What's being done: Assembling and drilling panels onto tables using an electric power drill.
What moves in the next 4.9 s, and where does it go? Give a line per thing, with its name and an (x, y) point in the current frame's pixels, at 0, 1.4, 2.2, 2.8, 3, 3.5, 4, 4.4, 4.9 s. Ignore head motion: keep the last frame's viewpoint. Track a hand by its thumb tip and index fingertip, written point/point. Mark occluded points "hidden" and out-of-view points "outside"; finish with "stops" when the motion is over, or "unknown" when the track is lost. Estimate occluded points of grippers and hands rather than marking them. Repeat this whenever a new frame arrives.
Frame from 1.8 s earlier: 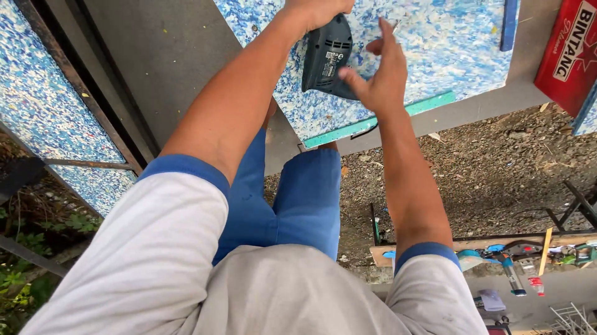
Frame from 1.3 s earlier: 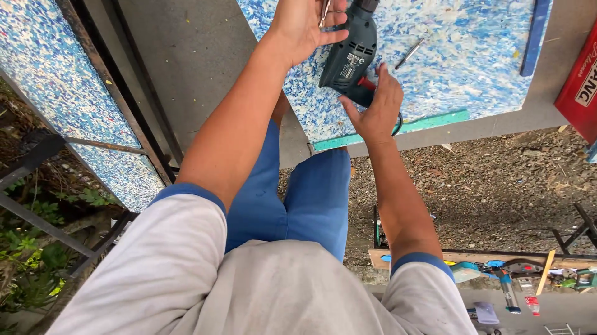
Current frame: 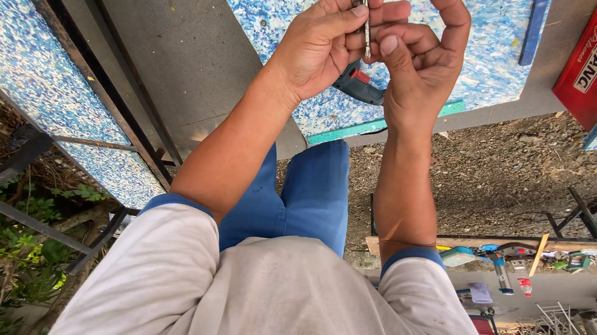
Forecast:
dark teal corded power drill: (353, 82) hidden (341, 46) (334, 46) (329, 46) (323, 46) (320, 46) (320, 44) (316, 43)
short metal drill bit: (367, 33) (424, 4) outside stops
right hand: (383, 38)/outside outside outside outside outside outside outside stops

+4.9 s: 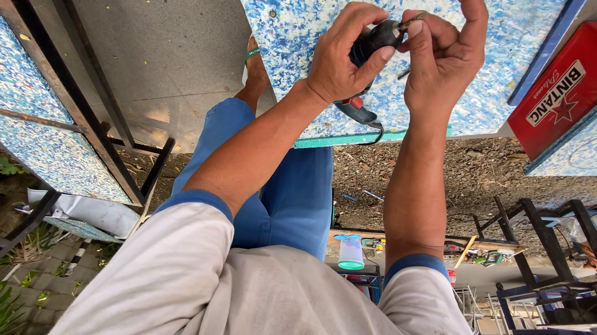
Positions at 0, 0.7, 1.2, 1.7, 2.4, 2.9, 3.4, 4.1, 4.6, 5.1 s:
dark teal corded power drill: (362, 74) (362, 85) (357, 106) (359, 89) (350, 88) (351, 74) (351, 78) (353, 82) (351, 84) (357, 91)
long silver bit holder: (404, 74) (404, 74) (404, 74) (404, 74) (404, 74) (404, 74) (404, 74) (404, 74) (404, 74) (409, 61)
short metal drill bit: (412, 21) (384, 89) (369, 111) (372, 88) (388, 37) hidden hidden (370, 15) (422, 27) (461, 36)
left hand: (391, 52)/(386, 18) (359, 110)/(378, 79) (355, 119)/(367, 101) (356, 109)/(361, 88) (367, 86)/(370, 70) (375, 34)/(359, 18) (380, 49)/(355, 19) (373, 54)/(350, 26) (371, 49)/(355, 18) (404, 62)/(389, 23)
right hand: (415, 23)/outside (341, 78)/(358, 18) (336, 95)/(375, 56) (336, 88)/(373, 29) (393, 65)/(454, 1) unknown

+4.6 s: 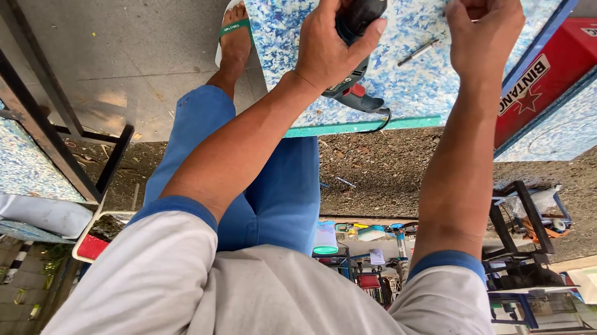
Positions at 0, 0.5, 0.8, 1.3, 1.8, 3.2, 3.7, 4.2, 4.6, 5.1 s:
dark teal corded power drill: (353, 70) (365, 78) (356, 84) (356, 84) (361, 76) (363, 65) (364, 64) (368, 63) (367, 61) (368, 58)
long silver bit holder: (418, 51) (424, 50) (452, 59) (457, 57) (445, 31) hidden outside outside outside outside
short metal drill bit: (439, 9) (468, 22) stops
left hand: (380, 32)/outside (419, 48)/(412, 1) (431, 58)/(429, 42) (428, 57)/(423, 44) (406, 10)/outside outside outside outside outside (399, 5)/outside
right hand: (463, 4)/(467, 1) (435, 35)/(469, 23) (446, 40)/(487, 21) (448, 39)/(487, 15) outside unknown

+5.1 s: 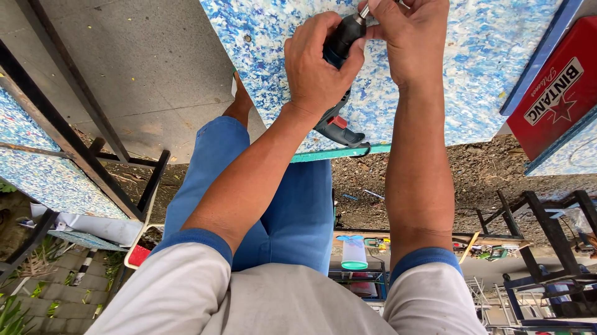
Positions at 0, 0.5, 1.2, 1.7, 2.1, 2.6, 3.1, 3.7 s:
dark teal corded power drill: (338, 91) (337, 93) (338, 94) (337, 96) (337, 98) (328, 104) (325, 120) (363, 323)
long silver bit holder: (367, 10) (369, 10) (373, 9) (371, 10) (372, 12) (368, 38) (344, 123) outside
left hand: (360, 43)/(341, 22) (365, 47)/(338, 12) (365, 41)/(336, 11) (365, 44)/(346, 22) (368, 50)/(344, 15) (345, 84)/(335, 49) (323, 145)/(339, 114) (365, 334)/(373, 321)
right hand: outside outside (379, 1)/outside (377, 2)/outside (379, 3)/outside (334, 64)/(379, 15) (304, 127)/(311, 76) outside

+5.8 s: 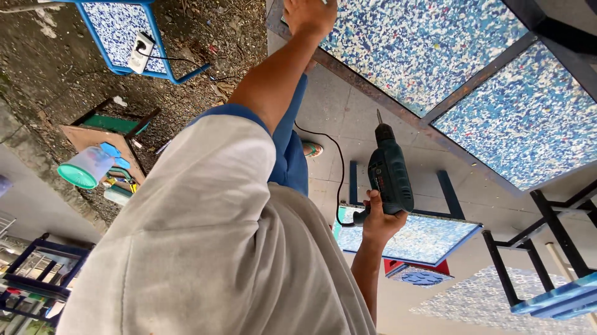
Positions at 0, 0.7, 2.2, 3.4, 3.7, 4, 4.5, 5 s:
dark teal corded power drill: (389, 177) (380, 163) (382, 229) (400, 234) (406, 236) (392, 246) (375, 241) (374, 225)
long silver bit holder: (380, 117) (368, 103) (369, 170) hidden hidden (379, 183) (372, 181) (366, 178)
blue speckled plastic panel: (424, 47) (405, 28) (495, 98) (473, 22) (486, 116) (486, 124) (468, 122) (386, 49)
left hand: outside outside (420, 205)/(434, 165) (383, 126)/(396, 93) (397, 207)/(407, 169) (418, 234)/(430, 190) (393, 206)/(398, 174) (290, 30)/(289, 10)
right hand: (374, 192)/(401, 185) (368, 181)/(384, 178) (374, 232)/(388, 233) (313, 145)/(326, 132) (390, 230)/(407, 233) (378, 235)/(395, 239) (366, 245)/(381, 249) (365, 233)/(382, 234)

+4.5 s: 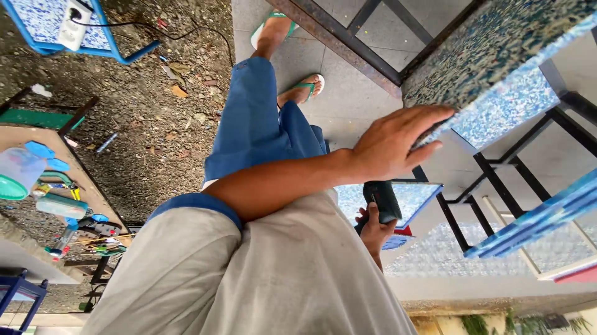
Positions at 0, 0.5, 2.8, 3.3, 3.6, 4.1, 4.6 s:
dark teal corded power drill: (381, 199) (380, 183) outside outside outside (403, 119) (356, 236)
long silver bit holder: (374, 140) (367, 139) outside outside outside (403, 39) (385, 203)
blue speckled plastic panel: (490, 61) outside outside stops
left hand: (438, 145)/(450, 107) outside outside unknown
right hand: (374, 204)/(385, 207) (373, 193)/(387, 192) outside outside outside (391, 143)/(411, 133) (343, 246)/(355, 244)

